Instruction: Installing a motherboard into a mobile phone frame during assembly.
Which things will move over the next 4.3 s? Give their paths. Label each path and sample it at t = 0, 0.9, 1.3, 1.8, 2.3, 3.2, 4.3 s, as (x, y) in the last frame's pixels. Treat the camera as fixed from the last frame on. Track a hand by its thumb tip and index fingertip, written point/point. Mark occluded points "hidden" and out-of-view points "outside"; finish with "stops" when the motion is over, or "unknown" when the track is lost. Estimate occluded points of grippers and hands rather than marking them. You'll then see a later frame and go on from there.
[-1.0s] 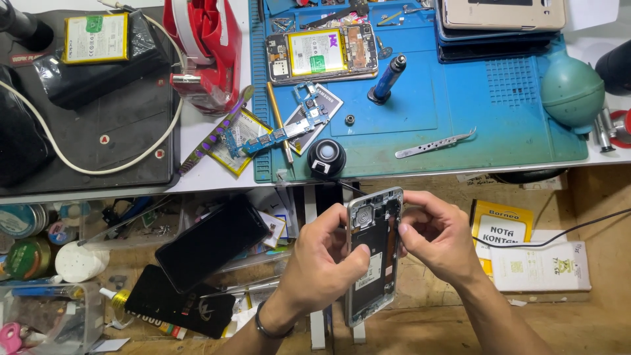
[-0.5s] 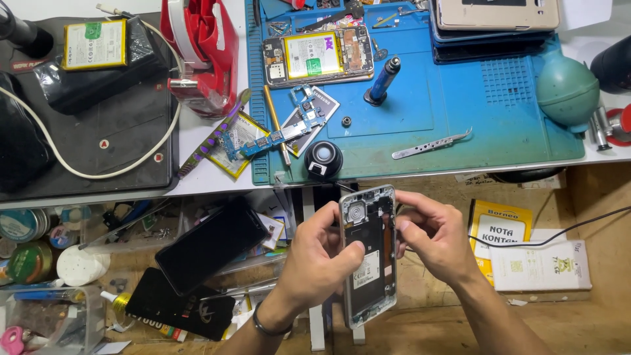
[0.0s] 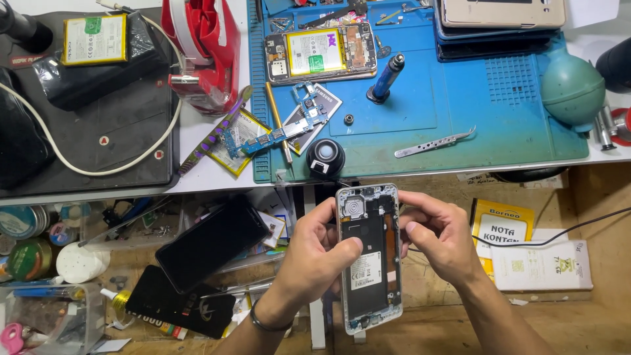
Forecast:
opened silver phone frame with black interior: (370, 257) (373, 253) (372, 256) (371, 256) (384, 233) (375, 280) (377, 280)
left hand: (360, 241)/(368, 216) (367, 249)/(364, 241) (362, 244)/(363, 237) (362, 241)/(366, 225) (366, 226)/(369, 211) (365, 246)/(378, 236) (366, 255)/(383, 239)
right hand: (406, 225)/(391, 194) (395, 223)/(387, 203) (399, 221)/(383, 215) (417, 216)/(384, 209) (414, 201)/(367, 211) (425, 252)/(384, 189) (425, 260)/(400, 195)

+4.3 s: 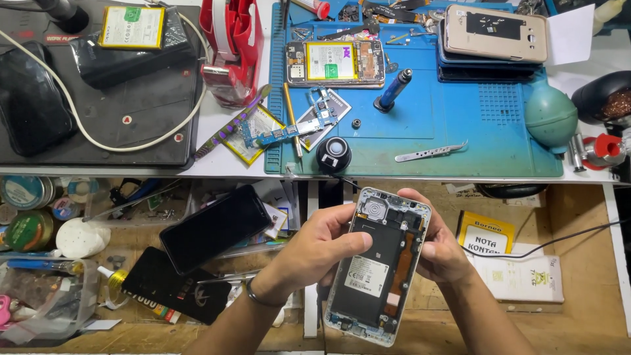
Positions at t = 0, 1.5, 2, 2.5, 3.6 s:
opened silver phone frame with black interior: (378, 264) (378, 262) (374, 236) (380, 238) (521, 190)
left hand: (372, 237)/(385, 227) (372, 235)/(386, 220) (367, 215)/(373, 206) (375, 225)/(378, 219) (409, 221)/(402, 229)
right hand: (421, 249)/(400, 193) (418, 242)/(403, 190) (404, 210)/(366, 212) (406, 212)/(368, 225) (563, 189)/(513, 149)

